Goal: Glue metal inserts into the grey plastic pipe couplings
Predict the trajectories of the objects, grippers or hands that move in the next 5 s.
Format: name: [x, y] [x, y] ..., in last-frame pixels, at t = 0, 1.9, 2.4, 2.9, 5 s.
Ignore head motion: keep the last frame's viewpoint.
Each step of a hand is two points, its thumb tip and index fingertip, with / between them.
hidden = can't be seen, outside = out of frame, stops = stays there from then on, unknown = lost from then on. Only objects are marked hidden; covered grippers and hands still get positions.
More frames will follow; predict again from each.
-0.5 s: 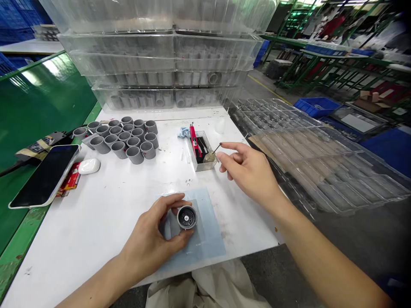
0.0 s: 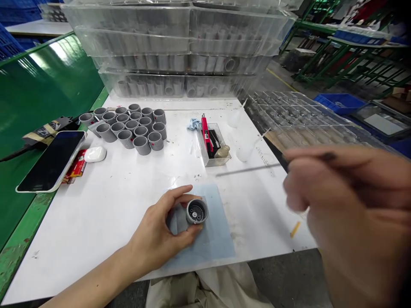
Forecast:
grey pipe coupling with insert: [196, 212] [205, 226] [206, 226] [206, 227] hidden
thin metal applicator rod: [276, 166] [245, 214] [219, 213] [275, 160] [232, 141]
left hand: [193, 224]/[192, 188] [192, 231]/[202, 194] [192, 231]/[205, 192] [191, 231]/[201, 193] unknown
right hand: [294, 159]/[284, 150] [242, 213]/[240, 212] [224, 209]/[222, 216] [288, 153]/[287, 158] [243, 153]/[247, 147]

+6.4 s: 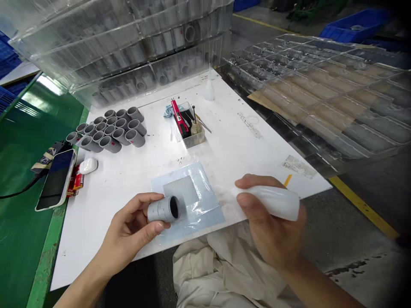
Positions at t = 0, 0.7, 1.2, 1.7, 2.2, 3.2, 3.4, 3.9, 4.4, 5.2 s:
white glue squeeze bottle: [270, 202] [228, 205] [226, 203] [229, 200] [225, 197] [240, 210] [231, 209] [223, 210] stops
left hand: [165, 219]/[162, 198] [166, 222]/[169, 199] [165, 223]/[168, 199] [166, 223]/[169, 198] [165, 223]/[168, 199] [167, 222]/[167, 201] [164, 219]/[163, 207] stops
right hand: [236, 193]/[235, 186] [219, 199]/[206, 204] [217, 200]/[203, 202] [222, 196]/[206, 202] [220, 190]/[203, 194] [239, 208]/[214, 196] [224, 211]/[208, 197] [214, 209]/[203, 201] [210, 207]/[200, 201] [210, 208]/[201, 202]

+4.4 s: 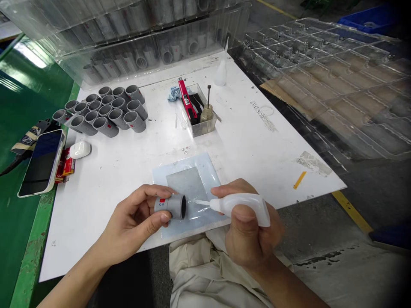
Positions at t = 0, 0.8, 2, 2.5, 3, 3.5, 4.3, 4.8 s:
white glue squeeze bottle: [240, 207] [239, 208] [245, 198] [242, 197] [243, 200] [248, 197] [242, 194] [240, 197]
left hand: [169, 211]/[170, 198] [168, 211]/[170, 198] [172, 219]/[173, 193] [173, 222]/[173, 197] [174, 222]/[174, 197] [171, 221]/[174, 204] [171, 222]/[173, 213] [169, 221]/[173, 222]
right hand: [229, 204]/[216, 196] [230, 205]/[216, 197] [253, 195]/[219, 188] [243, 193]/[218, 186] [245, 194]/[217, 193] [257, 190]/[223, 192] [243, 186]/[217, 187] [241, 188]/[215, 193]

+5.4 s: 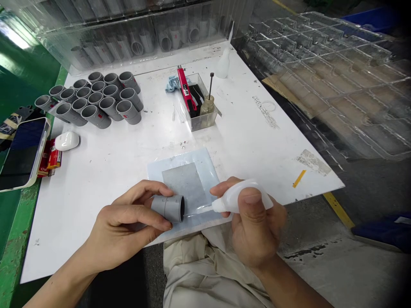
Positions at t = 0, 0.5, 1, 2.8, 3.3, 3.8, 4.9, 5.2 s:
grey pipe coupling: [168, 208] [169, 208] [168, 209] hidden hidden [168, 198] [164, 199] [162, 198]
white glue squeeze bottle: [243, 197] [241, 198] [246, 196] [235, 93] stops
metal insert: hidden hidden hidden hidden [404, 37] [252, 153] [189, 195] [186, 195]
right hand: [247, 187]/[215, 196] [241, 188]/[215, 195] [255, 185]/[222, 189] outside [395, 42]/[394, 45] [255, 156]/[248, 148] [198, 200]/[190, 188] [194, 198]/[187, 188]

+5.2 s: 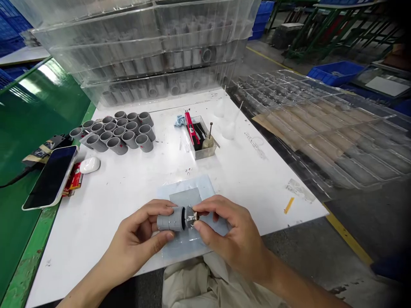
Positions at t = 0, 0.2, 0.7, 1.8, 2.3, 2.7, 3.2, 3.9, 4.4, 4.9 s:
grey pipe coupling: [171, 220] [171, 219] [171, 220] [175, 213] [177, 214] [172, 206] [174, 205] [180, 214] [183, 221] [183, 222]
thin metal applicator rod: [210, 131] [210, 131] [210, 131] [210, 131] [207, 131] [216, 158] [182, 194] [231, 126] [211, 131] [220, 140]
metal insert: [191, 217] [190, 218] [188, 219] [179, 213] [182, 214] [178, 209] [179, 210] [183, 215] [186, 220] [188, 223]
left hand: [171, 230]/[173, 213] [171, 230]/[172, 215] [171, 231]/[172, 215] [179, 221]/[188, 197] [182, 222]/[175, 186] [177, 219]/[171, 184] [177, 221]/[171, 184] [177, 225]/[176, 192] [177, 230]/[180, 196] [179, 234]/[181, 195]
right hand: [198, 221]/[193, 211] [197, 223]/[192, 214] [195, 223]/[190, 214] [194, 212]/[189, 207] [211, 129]/[209, 132] [228, 148]/[224, 147] [187, 193]/[180, 195] [239, 124]/[236, 124] [213, 125]/[212, 129] unknown

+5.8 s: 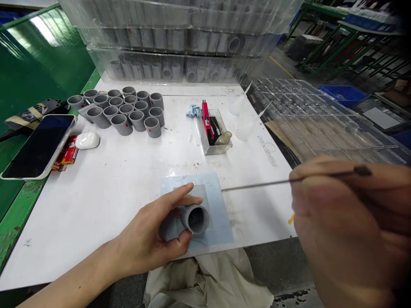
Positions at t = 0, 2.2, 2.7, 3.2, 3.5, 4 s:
grey pipe coupling: [153, 127] [153, 127] [154, 134] [175, 208] [174, 215] [171, 211]
thin metal applicator rod: [295, 181] [232, 126] stops
white glue squeeze bottle: [244, 131] [244, 131] [290, 113] [330, 166] [275, 202] [246, 211]
left hand: [182, 230]/[192, 185] [40, 190]/[50, 175] [158, 142]/[155, 148] [182, 224]/[176, 195] [179, 219]/[176, 201] [170, 194]/[178, 198]
right hand: [290, 171]/[295, 168] [249, 130]/[254, 137] [292, 114]/[292, 103] [319, 149]/[332, 128] [308, 208]/[253, 204] [258, 223]/[227, 209]

